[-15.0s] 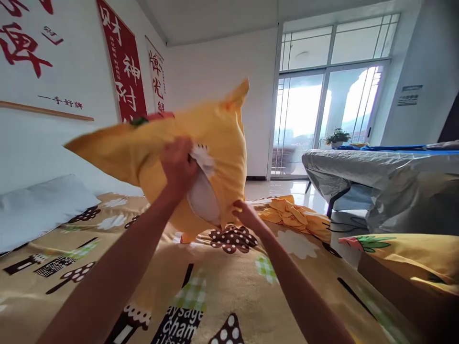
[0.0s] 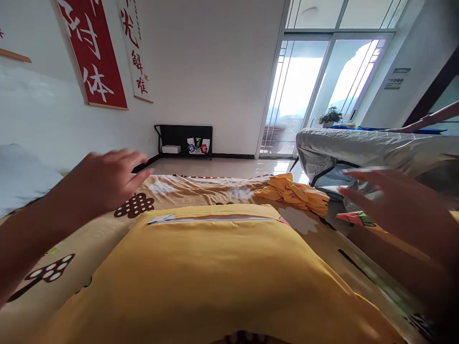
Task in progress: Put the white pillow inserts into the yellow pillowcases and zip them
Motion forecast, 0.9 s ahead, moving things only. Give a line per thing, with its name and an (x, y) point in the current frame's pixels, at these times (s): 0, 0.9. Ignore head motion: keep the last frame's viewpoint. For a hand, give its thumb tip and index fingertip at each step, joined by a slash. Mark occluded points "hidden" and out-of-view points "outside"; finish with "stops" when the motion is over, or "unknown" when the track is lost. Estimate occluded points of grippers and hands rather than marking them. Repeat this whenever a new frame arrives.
left hand: (168, 154)/(157, 149) (197, 218)/(196, 214)
right hand: (324, 170)/(328, 158) (253, 235)/(246, 215)

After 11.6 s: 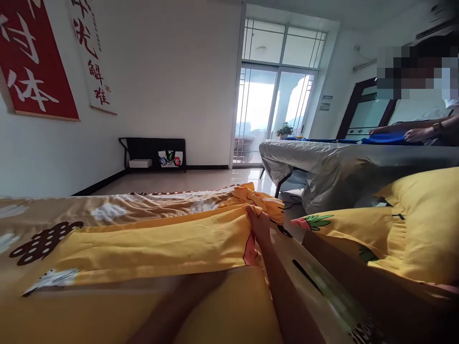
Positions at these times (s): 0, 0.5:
yellow pillowcase: (158, 272) (161, 291)
right hand: (246, 207)/(246, 215) (240, 192)/(244, 198)

